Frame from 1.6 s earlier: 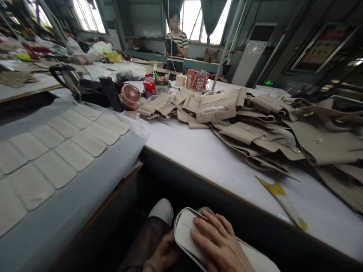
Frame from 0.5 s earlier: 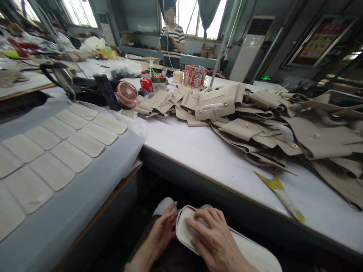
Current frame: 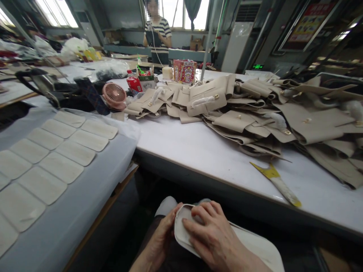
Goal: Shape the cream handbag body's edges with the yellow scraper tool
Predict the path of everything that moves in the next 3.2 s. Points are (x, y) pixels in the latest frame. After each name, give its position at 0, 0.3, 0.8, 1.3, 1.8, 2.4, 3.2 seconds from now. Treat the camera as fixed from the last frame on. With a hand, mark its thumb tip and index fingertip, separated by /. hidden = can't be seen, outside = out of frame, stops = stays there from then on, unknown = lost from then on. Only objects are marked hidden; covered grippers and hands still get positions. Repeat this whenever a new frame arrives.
cream handbag body: (228, 242) (230, 241) (235, 245) (236, 249) (232, 243) stops
left hand: (175, 211)/(182, 206) (177, 212)/(185, 210) (183, 214)/(180, 229) (181, 212)/(182, 219) (178, 214)/(186, 208) stops
right hand: (190, 237)/(183, 228) (191, 237)/(184, 227) (194, 238)/(186, 229) (194, 239)/(185, 227) (192, 238)/(184, 226) (191, 234)/(184, 221) (184, 240)/(181, 221)

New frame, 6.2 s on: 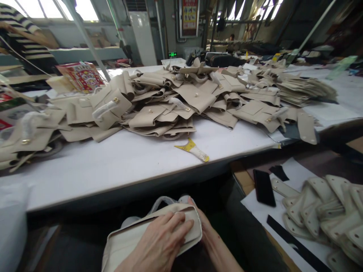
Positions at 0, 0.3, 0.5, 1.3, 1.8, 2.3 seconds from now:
cream handbag body: (152, 239) (149, 242) (145, 243) (144, 241) (142, 238) (145, 235)
left hand: (181, 241)/(195, 230) (185, 236)/(193, 234) (181, 240)/(193, 232) (173, 240)/(185, 232) (175, 239)/(186, 236) (179, 222)/(188, 226)
right hand: (188, 196)/(181, 211) (195, 198)/(192, 212) (191, 221)/(188, 212) (188, 222)/(189, 226) (193, 215)/(187, 225) (195, 213)/(188, 221)

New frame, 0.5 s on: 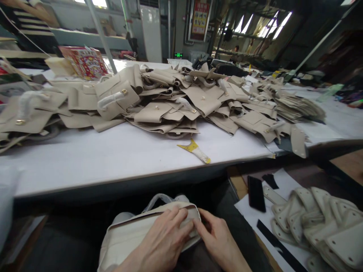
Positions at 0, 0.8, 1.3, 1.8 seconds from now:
cream handbag body: (149, 237) (146, 236) (145, 232) (149, 228)
left hand: (185, 236)/(195, 230) (177, 236)/(187, 229) (179, 235)/(188, 233) (184, 218)/(191, 223)
right hand: (196, 218)/(191, 210) (192, 219)/(191, 224) (196, 213)/(190, 223) (200, 211)/(191, 218)

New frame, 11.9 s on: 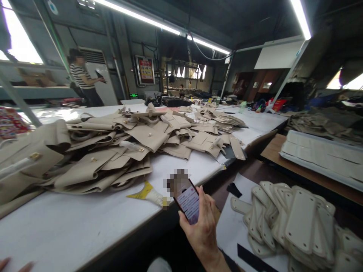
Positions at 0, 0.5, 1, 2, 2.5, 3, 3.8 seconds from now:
black smartphone: (187, 199) (196, 202) (218, 212) (219, 219) stops
right hand: (185, 208)/(201, 188) (194, 212)/(211, 193) (215, 217)/(225, 207) unknown

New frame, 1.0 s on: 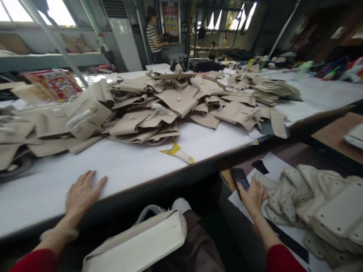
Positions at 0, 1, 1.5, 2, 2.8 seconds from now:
cream handbag body: (136, 246) (138, 250) (136, 250) (138, 250) (144, 246)
left hand: (102, 179)/(93, 173) (156, 261)/(153, 268) (157, 251)/(155, 263) (156, 250)/(156, 262) (152, 258)/(152, 268)

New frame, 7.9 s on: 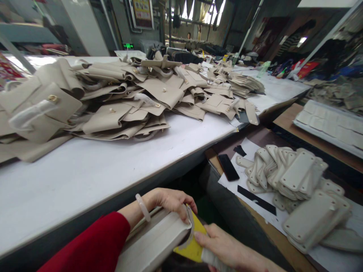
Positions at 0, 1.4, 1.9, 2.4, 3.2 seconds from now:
yellow scraper tool: (199, 248) (194, 208) hidden hidden (188, 198)
left hand: (189, 231)/(197, 215) (179, 206)/(183, 209) (177, 205)/(178, 218) (176, 205)/(173, 216) (173, 207)/(177, 187)
right hand: (192, 232)/(194, 246) (190, 201)/(183, 209) unknown

